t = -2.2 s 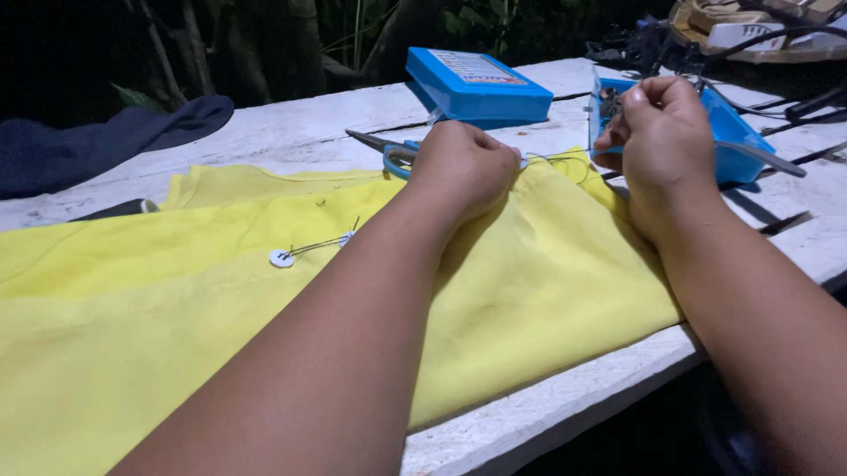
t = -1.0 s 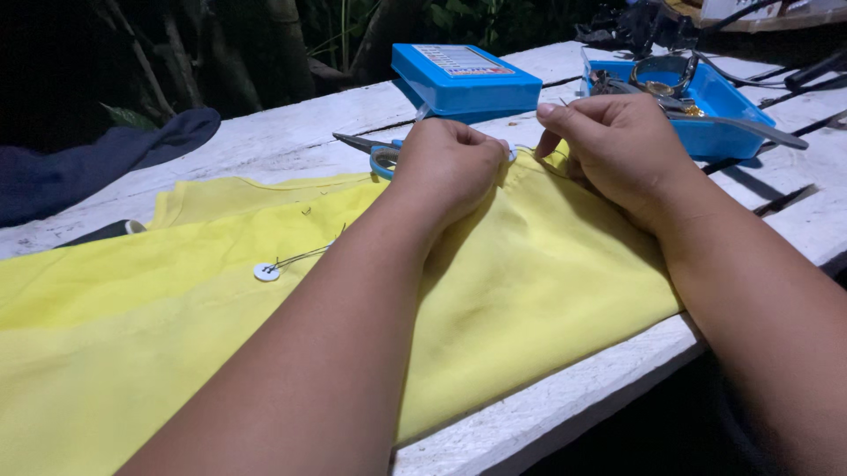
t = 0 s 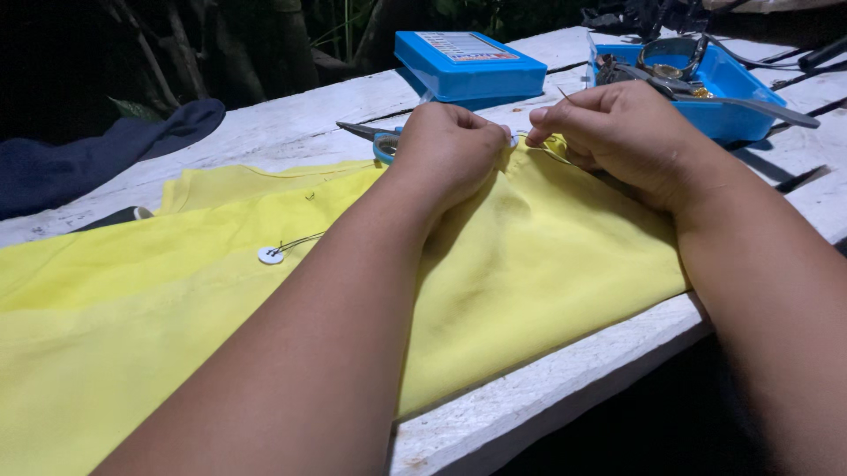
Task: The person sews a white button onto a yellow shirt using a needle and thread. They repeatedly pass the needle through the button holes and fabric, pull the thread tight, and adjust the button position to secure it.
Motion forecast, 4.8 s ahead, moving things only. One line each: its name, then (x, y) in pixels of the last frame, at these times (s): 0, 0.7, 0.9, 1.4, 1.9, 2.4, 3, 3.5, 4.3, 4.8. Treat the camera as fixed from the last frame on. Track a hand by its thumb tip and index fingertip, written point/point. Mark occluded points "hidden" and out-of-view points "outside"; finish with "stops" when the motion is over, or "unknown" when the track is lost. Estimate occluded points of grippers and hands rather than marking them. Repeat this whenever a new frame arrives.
sewing needle: (565, 97) (586, 88) hidden hidden hidden hidden hidden (567, 97) (583, 91) (571, 101)
dark thread: (532, 138) (531, 126) (552, 105) (564, 135) (523, 124) (571, 107) (563, 142) (548, 136) (523, 125) (538, 148)
right hand: (534, 117)/(530, 140) (546, 120)/(549, 123) (593, 71)/(598, 77) (587, 64)/(589, 64) (539, 117)/(539, 113) (718, 49)/(712, 59) (590, 70)/(593, 73) (519, 143)/(524, 128) (539, 117)/(545, 114) (542, 75)/(534, 97)

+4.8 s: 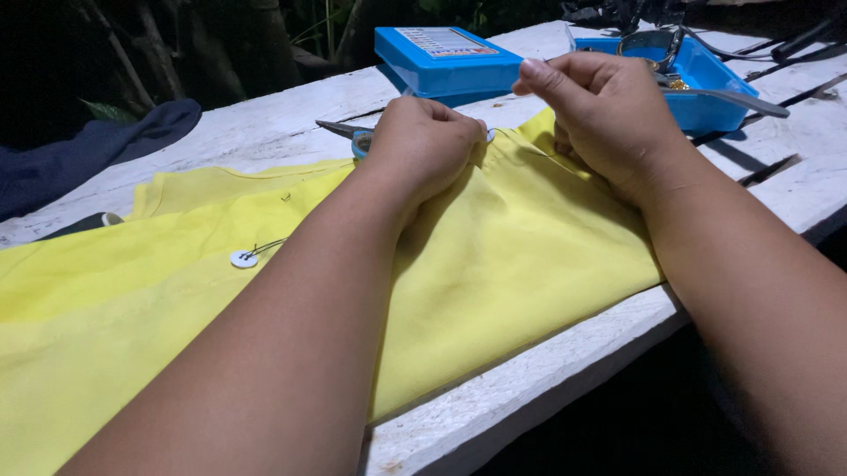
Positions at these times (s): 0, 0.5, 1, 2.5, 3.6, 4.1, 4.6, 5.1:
sewing needle: (551, 93) (538, 104) (544, 103) (555, 93) (542, 99) (545, 96) (555, 84) (607, 68)
dark thread: (519, 141) (497, 129) (504, 129) (510, 122) (503, 127) (507, 121) (511, 117) (529, 112)
white button: (490, 135) (492, 135) (495, 135) (495, 139) (497, 131) (501, 124) (503, 123) (493, 134)
right hand: (520, 67)/(514, 90) (499, 132)/(500, 130) (511, 124)/(510, 128) (523, 113)/(527, 111) (508, 122)/(505, 124) (515, 113)/(514, 122) (526, 103)/(527, 113) (570, 69)/(568, 79)

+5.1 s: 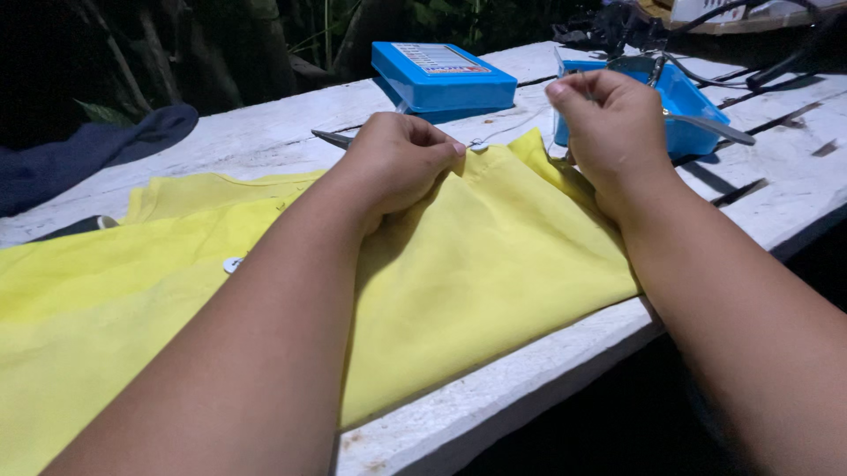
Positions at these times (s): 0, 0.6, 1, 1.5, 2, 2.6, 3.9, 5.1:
yellow shirt: (371, 297) (359, 286) (359, 286) (341, 298) (338, 297) (339, 306) (365, 295) (365, 296)
sewing needle: (586, 87) (564, 96) (547, 102) (549, 115) (550, 127) (534, 125) hidden hidden
dark thread: (513, 126) (528, 163) (520, 175) (463, 177) (475, 169) (465, 177) (458, 179) (457, 179)
white button: (476, 147) (479, 166) (479, 166) (489, 172) (506, 159) (492, 174) stops
white button: hidden (453, 191) (453, 191) (453, 191) (453, 191) (453, 199) (472, 195) (475, 198)
left hand: (464, 147)/(456, 163) (436, 138)/(444, 155) (404, 135)/(402, 146) (427, 182)/(424, 182) (423, 204)/(417, 198) (442, 202)/(428, 203) (450, 197)/(434, 206) (444, 176)/(428, 191)
right hand: (552, 87)/(551, 96) (657, 56)/(636, 89) (565, 103)/(537, 124) (500, 175)/(502, 167) (516, 154)/(517, 151) (513, 133)/(519, 147) (477, 179)/(470, 181) (470, 183)/(470, 183)

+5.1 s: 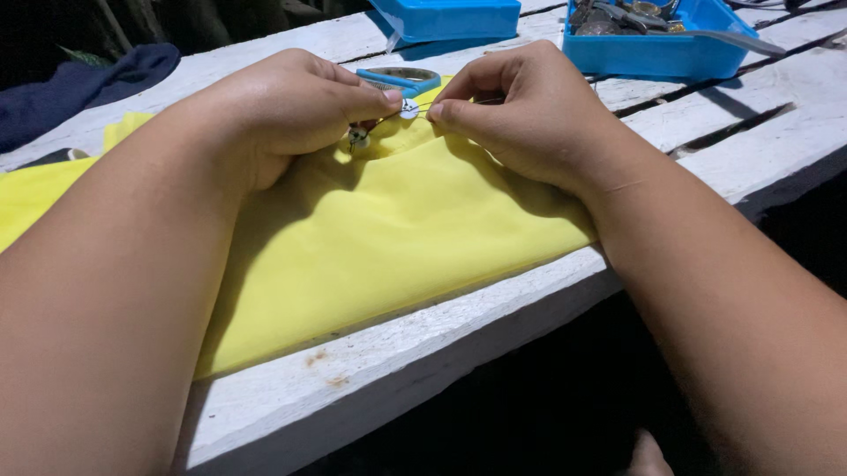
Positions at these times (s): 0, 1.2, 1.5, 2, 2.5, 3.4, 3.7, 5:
dark thread: (423, 108) (424, 108) (425, 105) (424, 106) hidden hidden (593, 99) (578, 99)
white button: (409, 108) (407, 109) (409, 110) (411, 110) (413, 107) hidden hidden (435, 105)
left hand: (405, 102)/(392, 123) (392, 83)/(397, 111) (405, 107)/(395, 126) (402, 108)/(388, 120) (408, 103)/(388, 124) (423, 117)/(406, 119) (427, 110)/(415, 104) (423, 105)/(415, 101)
right hand: (436, 111)/(439, 114) (437, 105)/(438, 112) (442, 104)/(440, 109) (439, 105)/(439, 109) (434, 108)/(437, 111) (441, 125)/(450, 129) (437, 120)/(450, 115) (457, 111)/(432, 83)

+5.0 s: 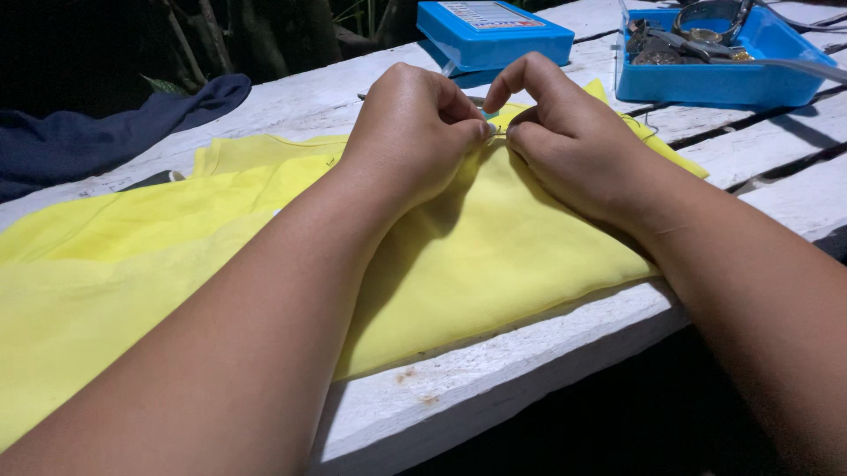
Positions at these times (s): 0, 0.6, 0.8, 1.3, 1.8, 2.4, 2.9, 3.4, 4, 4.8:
sewing needle: hidden hidden hidden (495, 129) (494, 125) hidden hidden (498, 151) (492, 157) (486, 158)
dark thread: (642, 126) (637, 129) (592, 133) (495, 141) (495, 137) (521, 131) (543, 126) (543, 126) (517, 165) (525, 177)
right hand: (517, 137)/(495, 111) (506, 133)/(489, 113) (502, 128)/(500, 111) (509, 129)/(517, 126) (509, 123)/(520, 121) (500, 111)/(510, 115) (546, 62)/(549, 25) (506, 62)/(492, 92) (497, 117)/(485, 120) (489, 110)/(467, 121)

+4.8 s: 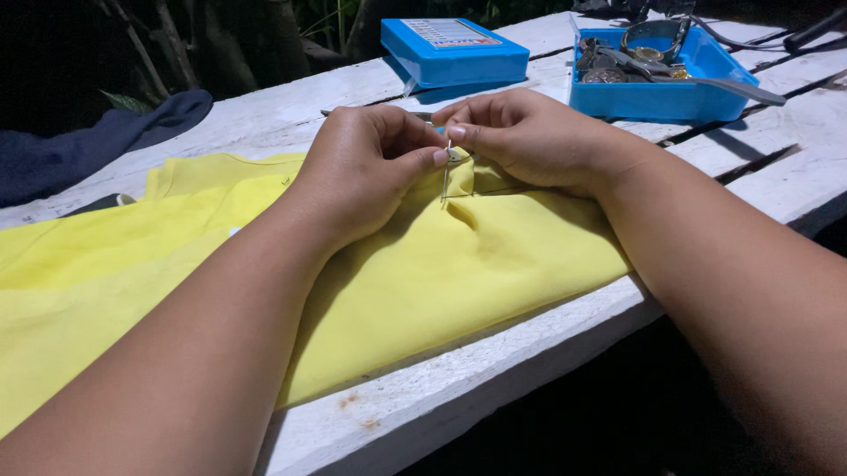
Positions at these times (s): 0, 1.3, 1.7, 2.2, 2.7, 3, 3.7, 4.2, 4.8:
sewing needle: (446, 175) (451, 131) (451, 140) (459, 109) (470, 91) hidden hidden hidden (443, 102)
dark thread: (483, 193) (502, 173) (461, 173) (471, 156) (461, 137) (456, 131) hidden hidden (453, 144)
white button: (453, 156) (451, 160) (454, 158) (458, 152) (460, 161) (460, 160) (457, 161) (452, 173) (460, 170)
left hand: (445, 155)/(440, 152) (442, 161)/(437, 160) (444, 160)/(435, 158) (448, 155)/(440, 151) (452, 163)/(447, 159) (450, 161)/(446, 156) (448, 161)/(439, 160) (444, 173)/(439, 175) (450, 170)/(440, 173)
right hand: (445, 129)/(427, 139) (477, 85)/(473, 91) (450, 128)/(453, 133) (456, 112)/(464, 130) (463, 96)/(467, 115) (462, 95)/(461, 133) (445, 138)/(455, 152) (446, 160)/(456, 154) (441, 115)/(447, 117)

